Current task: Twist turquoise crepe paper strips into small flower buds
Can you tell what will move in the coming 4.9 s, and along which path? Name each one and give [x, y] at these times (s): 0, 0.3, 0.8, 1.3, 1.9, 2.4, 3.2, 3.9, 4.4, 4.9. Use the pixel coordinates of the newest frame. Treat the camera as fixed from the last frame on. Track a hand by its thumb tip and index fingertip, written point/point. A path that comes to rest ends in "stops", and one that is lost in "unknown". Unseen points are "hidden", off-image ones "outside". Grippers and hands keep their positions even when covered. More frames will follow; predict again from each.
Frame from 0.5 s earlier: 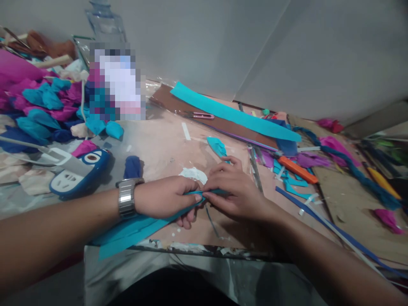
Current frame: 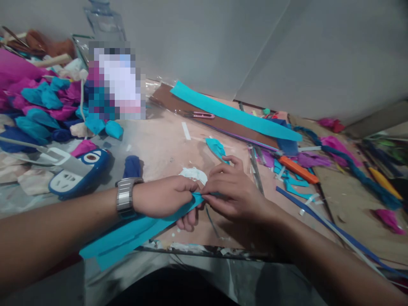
turquoise crepe paper strip with twisted end: [196, 200] [197, 201] [201, 198] [209, 196] [208, 197] [206, 198] [203, 198] [200, 200] [202, 200] [201, 195]
left hand: [202, 202]/[201, 209] [212, 191]/[202, 209] [207, 194]/[201, 210] [200, 198]/[192, 204] [206, 197]/[194, 205] [205, 197]/[197, 203] [208, 199]/[201, 217] [201, 205]/[206, 215] [213, 195]/[206, 214] [206, 196]/[205, 204]

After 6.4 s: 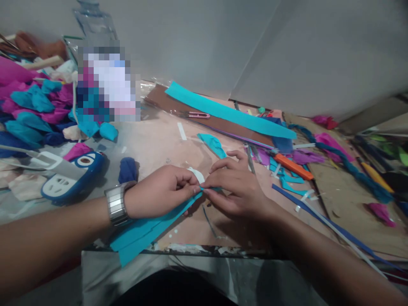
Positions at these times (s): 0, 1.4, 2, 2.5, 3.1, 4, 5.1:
left hand: [204, 188]/[196, 202] [202, 195]/[192, 205] [206, 197]/[200, 210] [194, 203]/[202, 211] [206, 196]/[204, 209] [199, 195]/[191, 208] [203, 195]/[193, 208]

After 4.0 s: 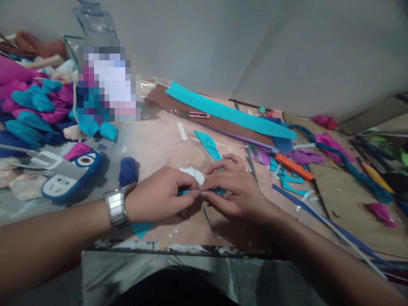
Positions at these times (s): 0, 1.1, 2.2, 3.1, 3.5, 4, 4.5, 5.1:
left hand: [199, 195]/[191, 208] [203, 195]/[193, 208] [188, 201]/[199, 207] [205, 201]/[201, 210] [209, 200]/[200, 215] [201, 202]/[201, 218] [199, 202]/[199, 215] [198, 200]/[192, 213]
right hand: [203, 191]/[204, 193] [205, 192]/[202, 195] [213, 185]/[211, 186] [208, 191]/[206, 194] [203, 198]/[204, 198] [203, 195]/[205, 197] [204, 193]/[201, 196] [203, 193]/[202, 194]

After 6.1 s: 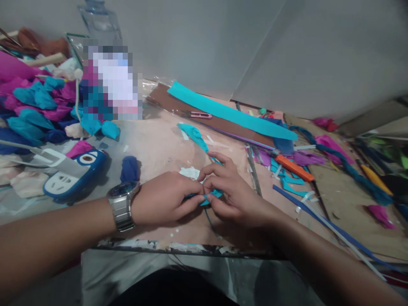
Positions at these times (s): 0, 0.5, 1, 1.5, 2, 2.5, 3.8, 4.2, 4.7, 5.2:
turquoise crepe paper strip with twisted end: [208, 197] [207, 197] [204, 196] [203, 194] [202, 197] [200, 194] [205, 186] [211, 190] [204, 192] [204, 192]
left hand: [206, 199]/[196, 207] [204, 200]/[196, 207] [205, 195]/[199, 209] [207, 200]/[205, 206] [208, 189]/[205, 203] [207, 189]/[195, 204] [201, 186]/[192, 193] [202, 191]/[195, 195] [199, 190]/[195, 194] [187, 190]/[197, 197]
right hand: [209, 195]/[206, 198] [210, 195]/[208, 198] [209, 193]/[208, 194] [208, 190]/[207, 192] [209, 189]/[207, 192] [206, 188]/[204, 189] [210, 186]/[204, 182] [209, 188]/[207, 191] stops

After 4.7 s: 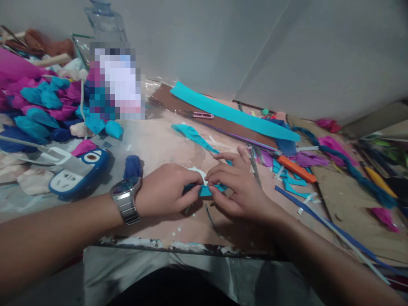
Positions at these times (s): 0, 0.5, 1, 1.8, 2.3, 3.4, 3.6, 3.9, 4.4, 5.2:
left hand: [201, 189]/[197, 194] [189, 189]/[199, 196] [193, 199]/[202, 208] [208, 201]/[198, 210] [208, 198]/[200, 210] [206, 196]/[202, 211] [203, 199]/[207, 210] [204, 198]/[207, 207] [199, 197]/[196, 207] [203, 196]/[191, 203]
right hand: [213, 186]/[210, 190] [213, 188]/[210, 189] [213, 186]/[211, 188] [209, 192]/[208, 194] [211, 193]/[209, 197] [208, 190]/[208, 192] [208, 190]/[207, 192] [208, 191]/[206, 193] stops

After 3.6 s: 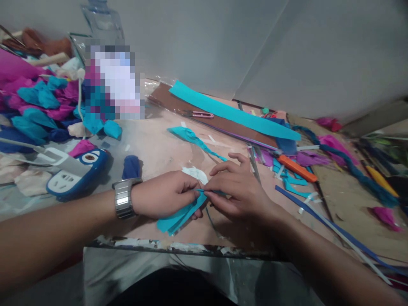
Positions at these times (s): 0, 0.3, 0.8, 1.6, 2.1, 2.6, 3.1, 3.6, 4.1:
turquoise crepe paper strip with twisted end: [202, 196] [201, 197] [204, 194] [211, 192] [214, 193] [214, 192] [214, 194] [218, 191] [215, 195]
left hand: [203, 199]/[206, 211] [203, 199]/[206, 208] [198, 197]/[195, 208] [202, 196]/[190, 204] [205, 195]/[196, 200] [207, 197]/[199, 200] [203, 203]/[198, 204] [207, 194]/[197, 204] [202, 206]/[192, 209]
right hand: [207, 190]/[206, 192] [208, 191]/[205, 193] [206, 193]/[206, 193] [208, 194]/[205, 197] [211, 194]/[212, 199] [211, 194]/[208, 196] [210, 196]/[209, 199] [210, 193]/[210, 196] [209, 197]/[209, 200]

